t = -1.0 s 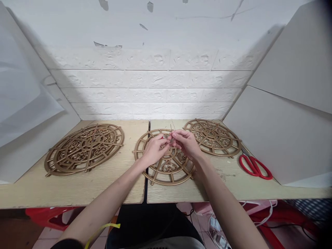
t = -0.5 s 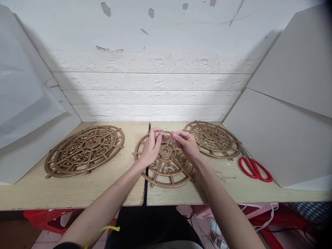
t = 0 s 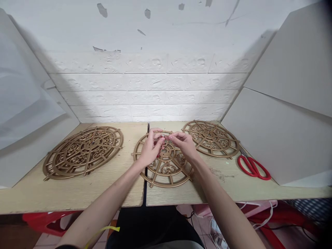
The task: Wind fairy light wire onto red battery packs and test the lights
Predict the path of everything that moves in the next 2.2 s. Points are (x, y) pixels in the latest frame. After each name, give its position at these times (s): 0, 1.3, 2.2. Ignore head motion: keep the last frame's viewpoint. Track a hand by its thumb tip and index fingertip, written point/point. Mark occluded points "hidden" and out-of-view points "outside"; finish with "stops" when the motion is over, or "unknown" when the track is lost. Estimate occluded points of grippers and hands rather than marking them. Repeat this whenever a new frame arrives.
small red cylindrical battery pack: (160, 148) (158, 148) (154, 142)
thin gold wire: (167, 135) (166, 132) (157, 145)
left hand: (164, 138)/(162, 132) (158, 133)/(155, 133) (153, 133)/(150, 134)
right hand: (169, 136)/(168, 139) (178, 131)/(176, 128) (159, 149)/(159, 152)

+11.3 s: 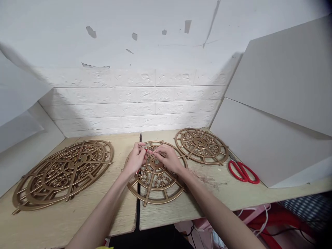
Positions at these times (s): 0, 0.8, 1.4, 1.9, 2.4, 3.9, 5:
small red cylindrical battery pack: (146, 154) (151, 154) (147, 167) (148, 167) (148, 167) (149, 166) (148, 164)
left hand: (146, 149)/(145, 145) (154, 152)/(153, 148) (157, 153)/(156, 146) (157, 154)/(156, 149) (157, 154)/(154, 151) (155, 154)/(155, 149) (153, 150)/(150, 149)
right hand: (154, 153)/(152, 155) (153, 152)/(153, 154) (153, 151)/(155, 153) (154, 152)/(154, 153) (154, 154)/(153, 153) (155, 151)/(156, 153) (154, 160)/(154, 158)

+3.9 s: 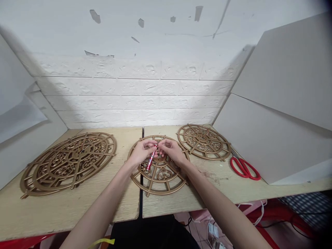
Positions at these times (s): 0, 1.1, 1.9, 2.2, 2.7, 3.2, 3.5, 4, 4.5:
left hand: (158, 148)/(158, 143) (156, 144)/(153, 142) (154, 143)/(150, 144) (154, 142)/(150, 143) (154, 143)/(150, 143) (152, 143)/(150, 144) (151, 142)/(149, 143) stops
right hand: (157, 145)/(159, 147) (156, 154)/(156, 152) (156, 160)/(155, 160) (156, 160)/(156, 161) (155, 164)/(155, 164) (154, 165)/(155, 163) (154, 162)/(154, 161) (158, 157)/(156, 159) (157, 160)/(156, 162)

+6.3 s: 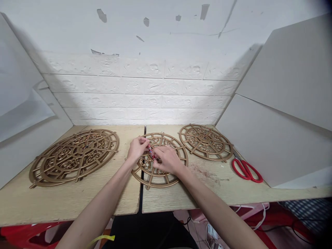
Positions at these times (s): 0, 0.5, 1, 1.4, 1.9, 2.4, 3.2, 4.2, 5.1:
small red cylindrical battery pack: (151, 152) (149, 151) (149, 141) (156, 146) (155, 145) (154, 143) (155, 143) (149, 140) (154, 147)
thin gold wire: hidden hidden hidden (162, 140) (167, 132) (166, 140) (164, 130) (158, 135) (163, 136)
left hand: (151, 141)/(148, 141) (152, 140)/(148, 136) (148, 137)/(153, 136) (160, 148)/(160, 147) (159, 152)/(159, 151) (158, 152)/(159, 153) (157, 144)/(157, 145) (157, 137)/(156, 138) (163, 147)/(163, 149)
right hand: (156, 160)/(154, 157) (159, 149)/(157, 147) (160, 146)/(162, 150) (159, 148)/(159, 149) (166, 138)/(166, 139) (171, 135)/(171, 135) (171, 136)/(173, 130) (165, 141)/(162, 139) (161, 142)/(160, 142)

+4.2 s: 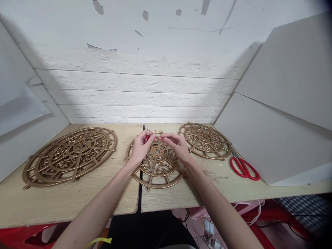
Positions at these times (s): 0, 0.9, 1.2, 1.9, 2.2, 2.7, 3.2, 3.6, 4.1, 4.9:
small red cylindrical battery pack: (148, 138) (153, 145) (154, 147) (155, 147) (153, 140) (155, 140) (156, 141) (156, 141) (156, 142) (151, 148)
thin gold wire: (157, 133) (163, 134) (164, 136) (164, 131) (161, 130) stops
left hand: (156, 135)/(155, 137) (163, 146)/(162, 147) (164, 147)/(163, 148) (164, 148)/(164, 150) (153, 136)/(159, 134) (160, 142)/(158, 131) (162, 142)/(159, 135) (162, 143)/(160, 137) (162, 143)/(161, 139) (152, 133)/(148, 132)

